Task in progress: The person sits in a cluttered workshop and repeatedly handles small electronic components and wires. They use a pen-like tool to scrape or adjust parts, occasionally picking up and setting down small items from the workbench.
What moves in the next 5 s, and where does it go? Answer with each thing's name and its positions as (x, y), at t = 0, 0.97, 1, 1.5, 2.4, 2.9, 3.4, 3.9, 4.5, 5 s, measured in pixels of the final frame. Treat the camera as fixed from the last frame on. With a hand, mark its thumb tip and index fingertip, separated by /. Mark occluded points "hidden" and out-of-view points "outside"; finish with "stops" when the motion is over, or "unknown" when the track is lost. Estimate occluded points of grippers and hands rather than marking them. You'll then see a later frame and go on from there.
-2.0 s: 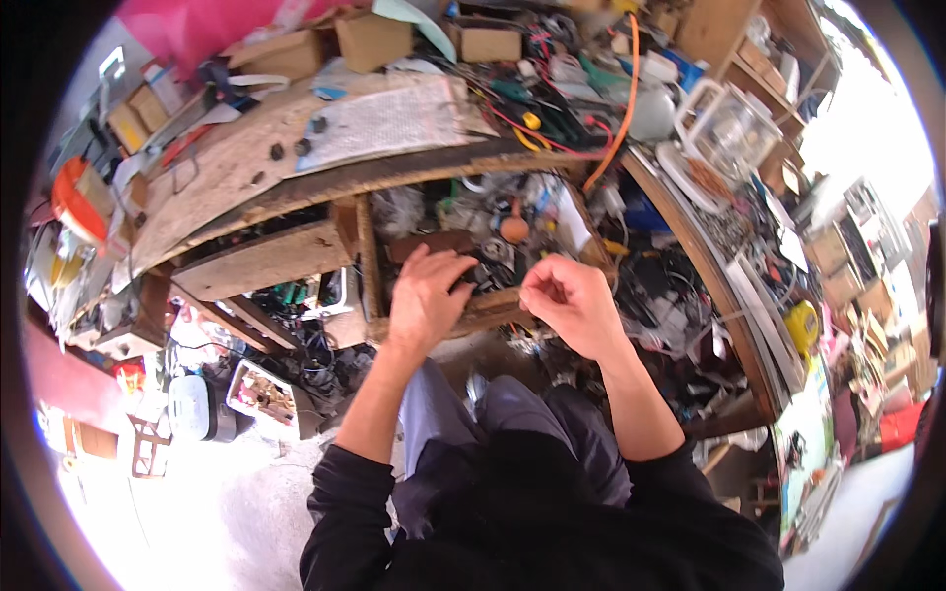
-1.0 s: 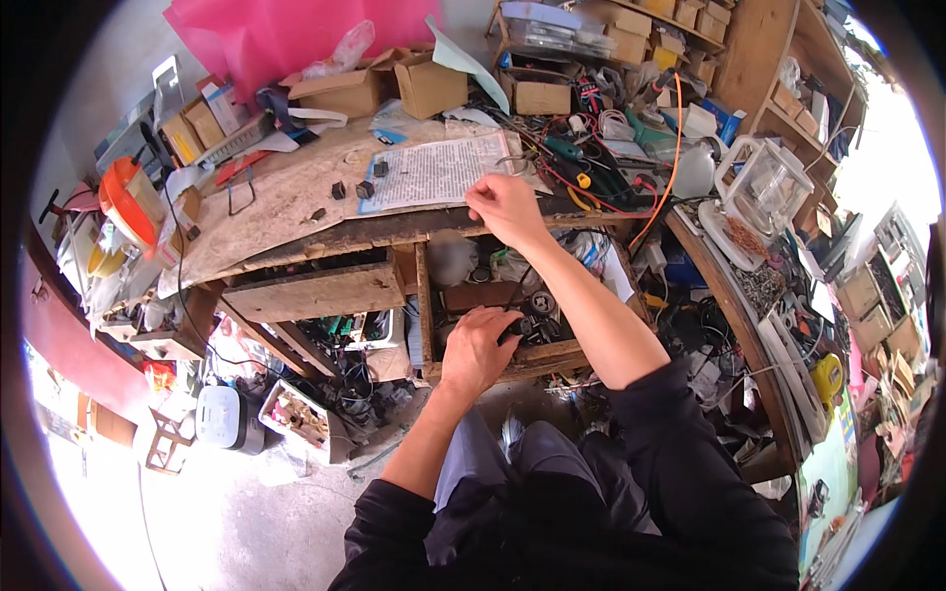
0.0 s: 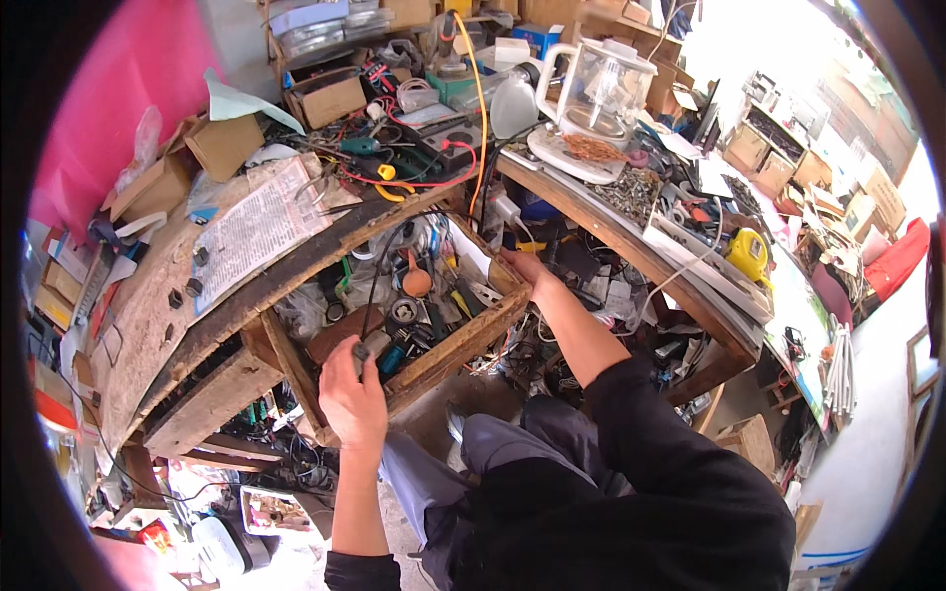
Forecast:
black cable with plug: (383, 259) (391, 244) (388, 247) (419, 221) (523, 248) (539, 347) (543, 266) hidden hidden hidden
left hand: (366, 358)/(354, 341) (383, 359)/(372, 333) (384, 360)/(372, 334) (375, 371)/(378, 343) (482, 489)/(467, 484) (487, 421)/(506, 387) (386, 365)/(378, 349) (396, 362)/(389, 354) (389, 333)/(392, 340) (408, 341)/(408, 328)
right hand: (499, 248)/(490, 257) (510, 246)/(505, 249) (509, 249)/(506, 251) (533, 268)/(524, 275) (541, 351)/(563, 318) (536, 366)/(536, 335) (542, 272)/(548, 257) (580, 220)/(591, 201) (550, 217)/(560, 201) (407, 330)/(391, 305)

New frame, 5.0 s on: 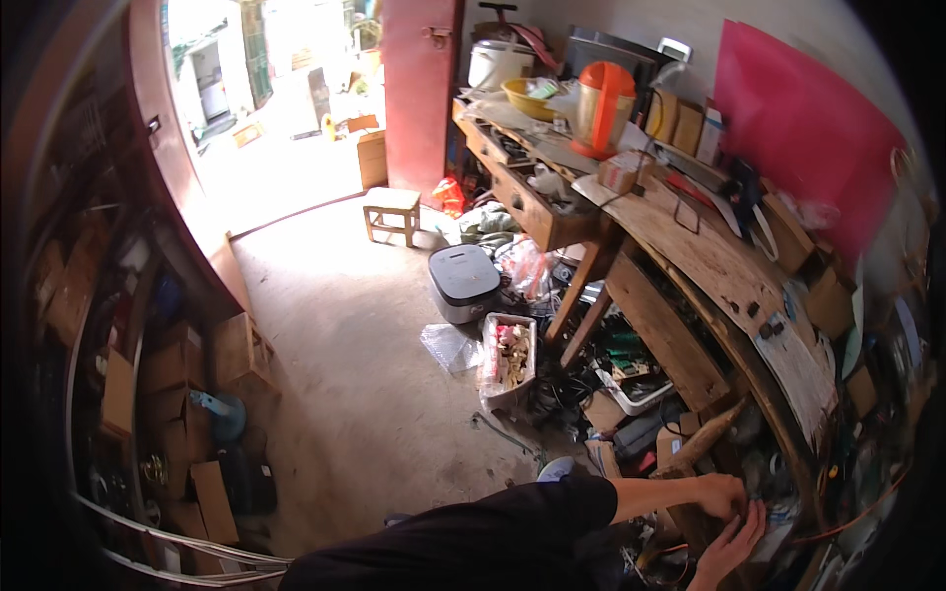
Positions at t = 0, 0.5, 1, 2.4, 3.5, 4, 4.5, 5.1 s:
black tweezers: (813, 449) (813, 449) (813, 449) (813, 449) (809, 443) (794, 462) (757, 496) (741, 502)
small black switch housing: (766, 329) (766, 329) (766, 329) (752, 323) (727, 453) (726, 452) (726, 454) (729, 467)
left hand: (726, 516)/(731, 514) (733, 500)/(718, 505) (719, 510)/(719, 509) (751, 326)/(751, 310) (722, 463)/(734, 441) (722, 465)/(735, 443) (722, 466)/(737, 446) (722, 477)/(736, 457)
right hand: (743, 518)/(758, 502) (741, 499)/(739, 493) (717, 510)/(718, 508) (716, 504)/(717, 508) (809, 449)/(811, 451) (789, 468)/(788, 459) (753, 491)/(749, 480) (733, 485)/(739, 478)

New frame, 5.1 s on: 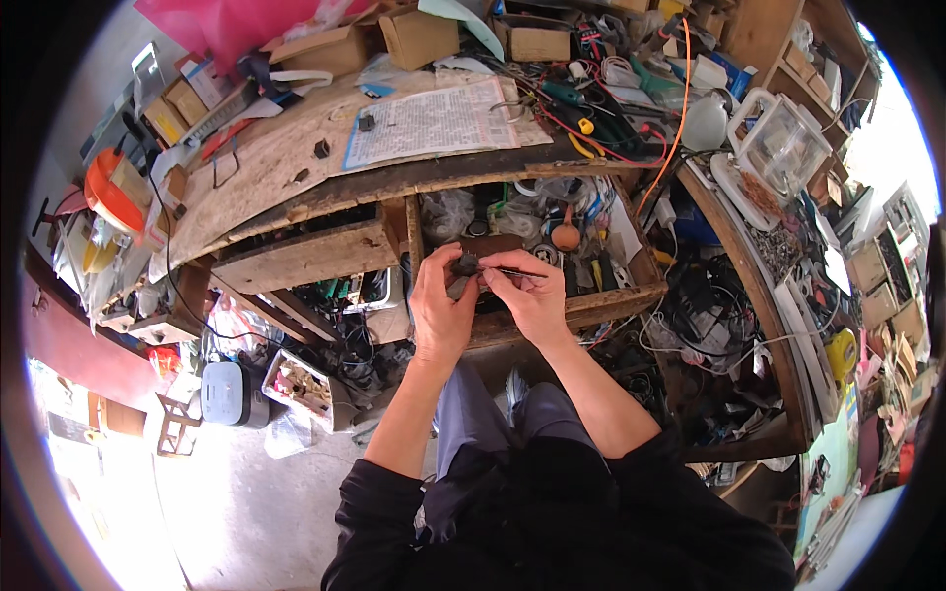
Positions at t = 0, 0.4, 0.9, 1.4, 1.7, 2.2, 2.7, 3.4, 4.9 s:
black tweezers: (516, 272) (512, 296) (507, 319) (511, 319) (513, 321) (509, 337) (492, 325) (511, 326) (517, 297)
small black switch housing: (466, 264) (468, 289) (461, 318) stops
left hand: (474, 278)/(456, 253) (476, 301)/(458, 270) (465, 338)/(454, 309) (463, 344)/(465, 308) (462, 343)/(464, 311) (466, 347)/(464, 314) (461, 345)/(462, 315) (465, 338)/(463, 311) (468, 337)/(459, 310)
right hand: (488, 273)/(484, 261) (486, 297)/(484, 285) (483, 327)/(481, 317) (488, 330)/(486, 325) (486, 331)/(486, 326) (485, 339)/(484, 333) (480, 334)/(482, 329) (488, 330)/(486, 317) (488, 306)/(493, 304)

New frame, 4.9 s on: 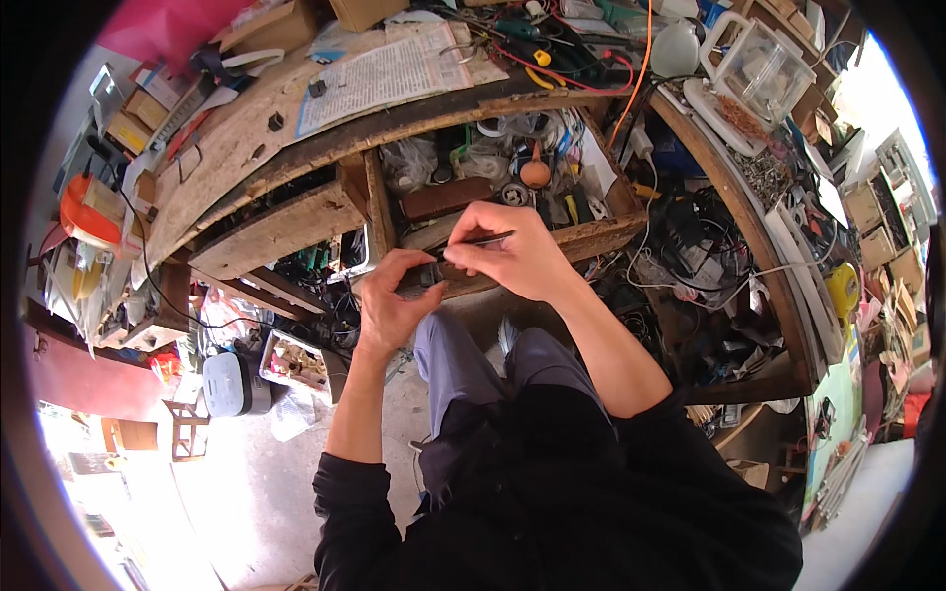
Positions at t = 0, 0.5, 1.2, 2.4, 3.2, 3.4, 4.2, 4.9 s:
black tweezers: (480, 239) (462, 276) (448, 296) (468, 275) (461, 281) (461, 280) (460, 276) (448, 263)
small black switch housing: (427, 273) (430, 280) (427, 298) (413, 284) stops
left hand: (440, 288)/(427, 261) (436, 298)/(428, 267) (430, 318)/(426, 280) (422, 295)/(417, 268) stops
right hand: (450, 252)/(456, 249) (439, 289)/(451, 289) (438, 312)/(453, 299) (440, 284)/(438, 273) (435, 289)/(434, 279) (434, 292)/(433, 279) (430, 288)/(431, 275) (426, 283)/(426, 272)

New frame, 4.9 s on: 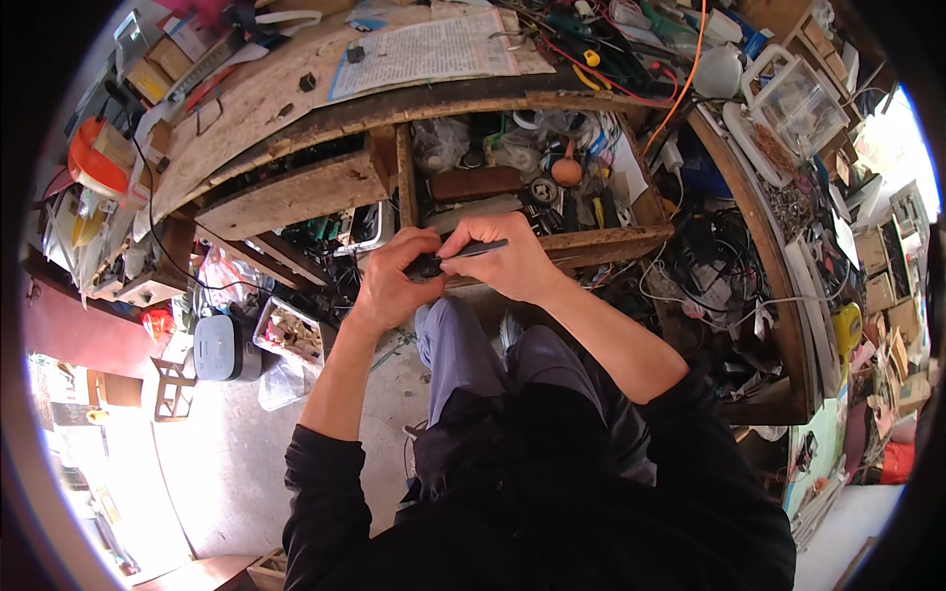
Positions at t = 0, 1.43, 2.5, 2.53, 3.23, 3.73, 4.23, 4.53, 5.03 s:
black tweezers: (475, 250) (499, 275) (492, 283) (491, 283) (533, 286) (549, 299) (543, 306) (527, 306) (521, 308)
small black switch housing: (426, 266) (417, 273) (410, 282) (409, 282) (317, 281) (286, 281) hidden hidden hidden
small grey switch insert: hidden (439, 269) (432, 278) (431, 278) (476, 280) (495, 293) (490, 300) (472, 301) (464, 306)
left hand: (441, 280)/(440, 250) (433, 295)/(419, 249) (426, 306)/(411, 254) (424, 306)/(409, 254) (336, 288)/(330, 290) (294, 284)/(280, 271) (313, 344)/(301, 351) (287, 318)/(276, 315) (440, 316)/(438, 292)
right hand: (449, 267)/(451, 256) (452, 263)/(437, 275) (446, 272)/(427, 273) (445, 273)/(426, 274) (491, 273)/(470, 282) (508, 287)/(489, 294) (502, 296)/(486, 303) (488, 296)/(469, 304) (478, 298)/(456, 305)

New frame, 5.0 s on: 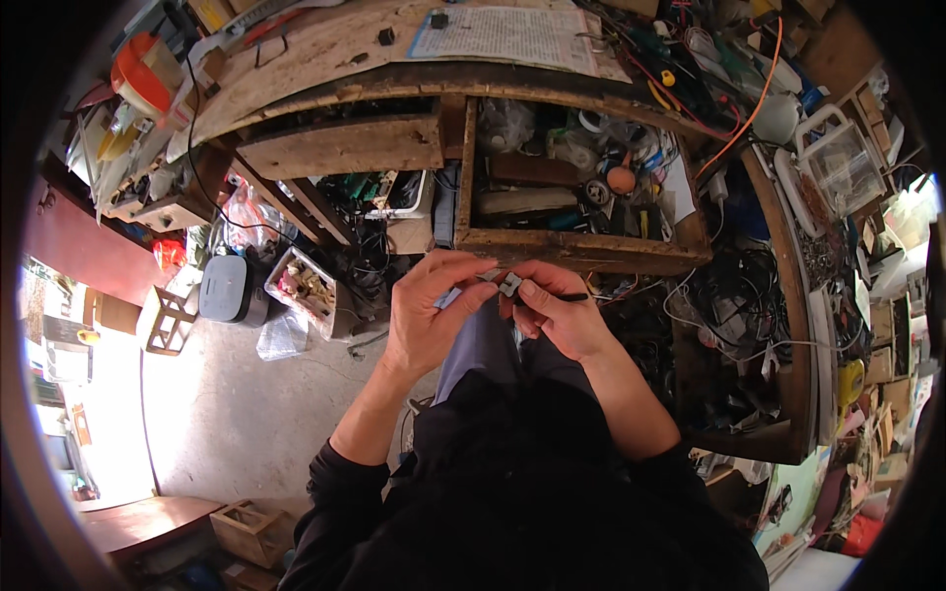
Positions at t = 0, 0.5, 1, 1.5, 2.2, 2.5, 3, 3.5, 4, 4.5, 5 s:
black tweezers: (566, 297) (568, 301) (571, 304) (574, 306) (615, 324) (635, 321) (617, 259) (589, 212) (566, 229) (546, 237) (507, 231)
small grey switch insert: (510, 284) (513, 286) (518, 291) (518, 291) (568, 306) (589, 295) (556, 235) (517, 231) (518, 233) (519, 234) (503, 236)
left hand: (485, 289)/(488, 265) (477, 283)/(485, 272) (452, 276)/(466, 263) (447, 273)/(457, 254) (384, 85)/(384, 79) (415, 50)/(413, 31) (555, 266)/(574, 219) (524, 246)/(520, 218) (523, 246)/(518, 222) stops
right hand: (527, 278)/(501, 282) (526, 283)/(507, 286) (529, 289)/(509, 289) (528, 293)/(513, 292) (578, 304)/(563, 304) (601, 293)/(580, 289) (576, 233)/(549, 230) (583, 223)/(572, 210) (547, 238)/(552, 228) (541, 244)/(545, 229) (529, 241)/(521, 219)

